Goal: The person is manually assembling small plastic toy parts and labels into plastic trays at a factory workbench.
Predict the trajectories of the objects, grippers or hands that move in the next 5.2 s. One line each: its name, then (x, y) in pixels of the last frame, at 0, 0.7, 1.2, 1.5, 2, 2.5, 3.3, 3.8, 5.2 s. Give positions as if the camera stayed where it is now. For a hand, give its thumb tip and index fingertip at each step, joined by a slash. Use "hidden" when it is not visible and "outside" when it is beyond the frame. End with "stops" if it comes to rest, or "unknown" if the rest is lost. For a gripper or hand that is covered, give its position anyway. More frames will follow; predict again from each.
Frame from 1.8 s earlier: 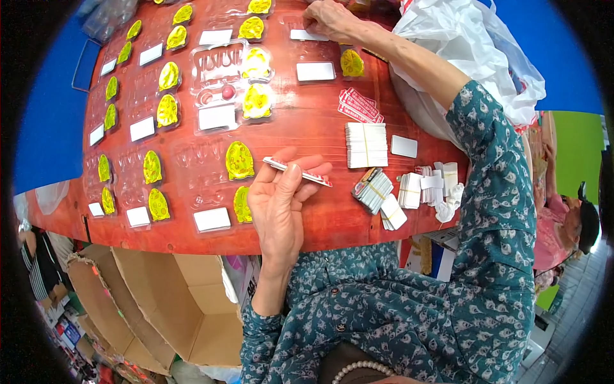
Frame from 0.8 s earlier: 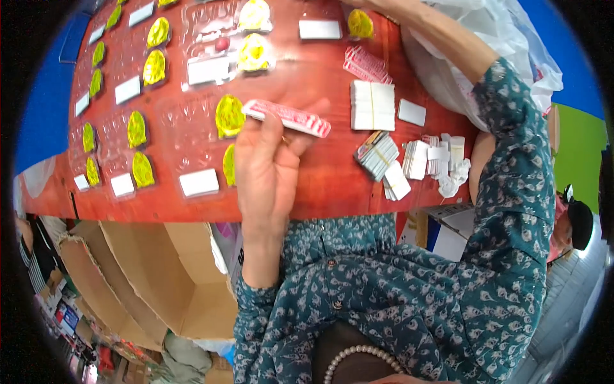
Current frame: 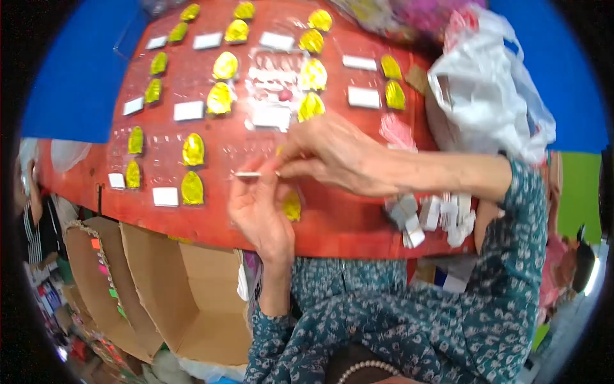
stack of red-and-white label strips: (263, 175) (258, 167) (259, 160) (258, 167) (246, 163) (258, 162) (261, 161) (242, 160) (232, 165)
white-backed label strip: hidden hidden (283, 4) (293, 7) (289, 10) (285, 14) (289, 15) hidden hidden
left hand: (265, 167)/(258, 153) (257, 163)/(256, 152) (248, 154)/(251, 142) (246, 162)/(251, 149) (233, 158)/(237, 144) (246, 158)/(250, 144) (247, 155)/(253, 143) (226, 158)/(236, 142) (232, 161)/(231, 147)
right hand: (291, 174)/(287, 168) (276, 164)/(277, 158) outside (296, 3)/(297, 0) (319, 39)/(319, 34) (291, 3)/outside (293, 12)/(290, 9) (232, 50)/(248, 41) (251, 168)/(245, 160)

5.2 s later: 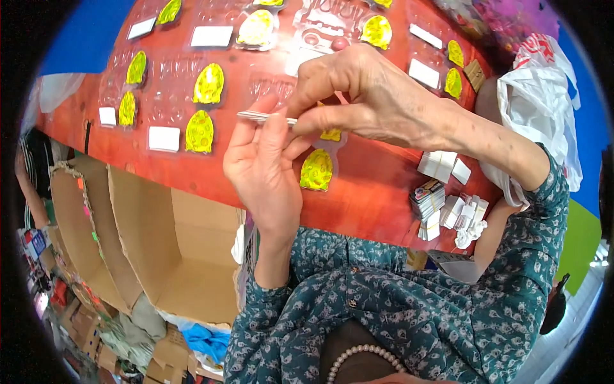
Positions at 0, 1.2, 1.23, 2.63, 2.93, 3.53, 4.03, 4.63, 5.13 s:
stack of red-and-white label strips: (276, 119) (282, 126) (282, 125) (255, 136) (253, 158) (226, 182) (239, 170) (233, 180) (194, 177)
white-backed label strip: hidden hidden hidden hidden hidden (280, 102) (282, 113) (273, 119) (273, 119)
left hand: (276, 114)/(276, 94) (265, 113)/(271, 99) (265, 113)/(271, 98) (247, 136)/(251, 110) (247, 153)/(249, 132) (212, 179)/(216, 156) (228, 167)/(232, 147) (227, 176)/(227, 153) (177, 177)/(183, 159)
right hand: (304, 130)/(295, 116) (342, 12)/(343, 7) (344, 13)/(344, 9) (285, 137)/(286, 125) (285, 162)/(277, 153) (294, 96)/(298, 89) (296, 101)/(298, 96) (263, 186)/(259, 177) (193, 64)/(197, 55)

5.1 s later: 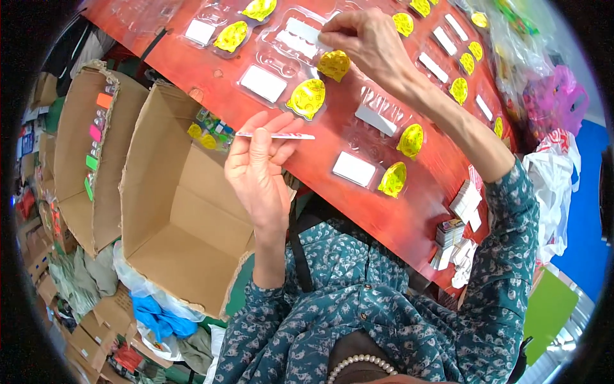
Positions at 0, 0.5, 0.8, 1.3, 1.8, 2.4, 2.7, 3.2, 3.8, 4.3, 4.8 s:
stack of red-and-white label strips: (274, 135) (255, 121) (253, 115) (249, 124) (281, 109) (286, 108) (290, 110) (295, 108) (297, 104) (293, 95) (283, 103)
white-backed label strip: (302, 31) (294, 48) stops
white-backed label strip: hidden hidden hidden hidden hidden outside (366, 2) (362, 7) stops
left hand: (261, 127)/(267, 114) (238, 114)/(247, 104) (234, 109)/(242, 96) (244, 120)/(249, 104) (263, 101)/(268, 90) (264, 97)/(270, 83) (269, 98)/(274, 86) (273, 93)/(277, 83) (276, 87)/(279, 80) (271, 85)/(274, 73) (261, 91)/(256, 76)
right hand: (325, 38)/(327, 33) (310, 41)/(313, 38) (283, 78)/(278, 68) (286, 126)/(288, 119) (310, 109)/(307, 106) (378, 10)/(372, 8) (386, 1)/(387, 3) (370, 2)/outside (370, 1)/outside (308, 82)/(306, 75) outside

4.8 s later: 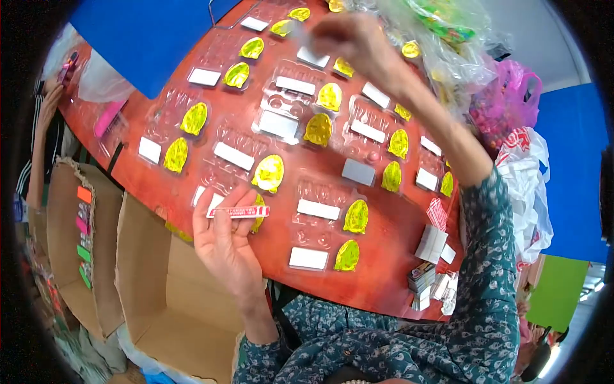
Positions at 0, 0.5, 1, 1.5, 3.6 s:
stack of red-and-white label strips: (239, 212) (241, 202) (230, 193) (229, 199) (190, 193)
white-backed label strip: (299, 35) (338, 33) (333, 33) (327, 34) (327, 34)
left hand: (217, 208)/(212, 188) (209, 202)/(218, 181) (217, 187)/(222, 166) (218, 199)/(211, 183) (167, 204)/(169, 192)
right hand: (318, 45)/(315, 38) (340, 27)/(338, 29) (306, 39)/(311, 44) (265, 201)/(254, 193) (229, 27)/(232, 38)

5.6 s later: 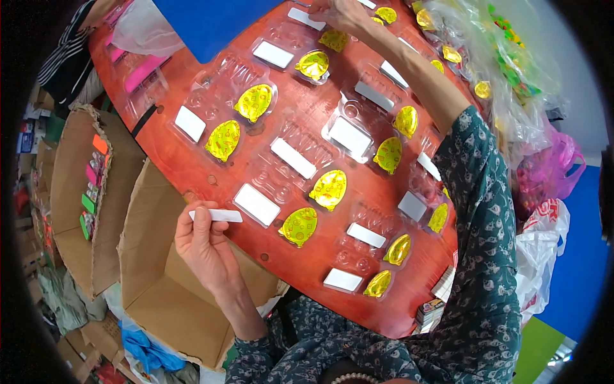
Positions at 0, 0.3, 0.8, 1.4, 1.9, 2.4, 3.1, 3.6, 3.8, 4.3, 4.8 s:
stack of red-and-white label strips: (216, 215) (220, 212) (227, 208) (224, 206) (229, 203) (229, 73) (227, 77) (229, 80) (229, 81) stops
left hand: (197, 209)/(198, 201) (201, 206)/(203, 198) (206, 203)/(208, 195) (201, 202)/(208, 185) (201, 208)/(209, 190) (194, 167)/(195, 155) (202, 159)/(199, 147) (203, 155)/(201, 145) (202, 156)/(200, 146) (191, 159)/(188, 149) (176, 159)/(172, 152)
right hand: (315, 15)/(315, 12) (311, 20)/(312, 16) (311, 21)/(311, 17) (318, 10)/(322, 13) (249, 200)/(252, 193) (237, 61)/(245, 59) (241, 74)/(241, 65) (209, 110)/(209, 107) (208, 116)/(200, 112) (196, 139)/(193, 125) (464, 142)/(463, 139)

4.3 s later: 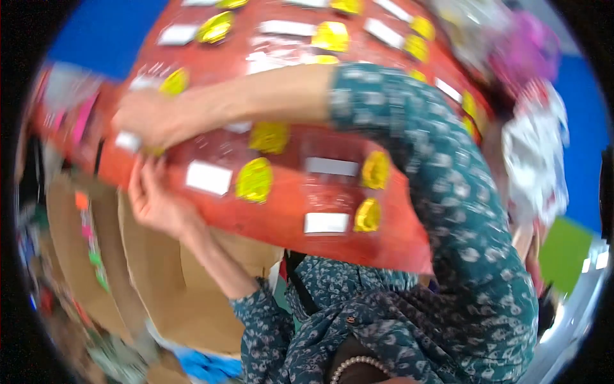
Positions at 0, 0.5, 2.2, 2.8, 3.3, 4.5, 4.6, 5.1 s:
loose pile of red printed labels: (454, 168) (454, 168) (446, 151) (447, 158) (461, 174) stops
white plastic bag with red print: (535, 154) (535, 154) (535, 154) (535, 154) (535, 154) (535, 154) (526, 210) (517, 199)
left hand: (145, 164)/(140, 156) (135, 171)/(130, 167) (428, 220)/(427, 207) (411, 228)/(411, 217) (387, 237)/(388, 229) (415, 239)/(418, 233) (423, 241)/(427, 235) (496, 184)/(495, 178)
right hand: (146, 145)/(138, 134) (409, 39)/(408, 38) (453, 161)/(457, 152) (451, 167)/(452, 157) (439, 199)/(443, 193) (490, 204)/(487, 197) (492, 199)/(491, 187) (485, 194)/(487, 181)

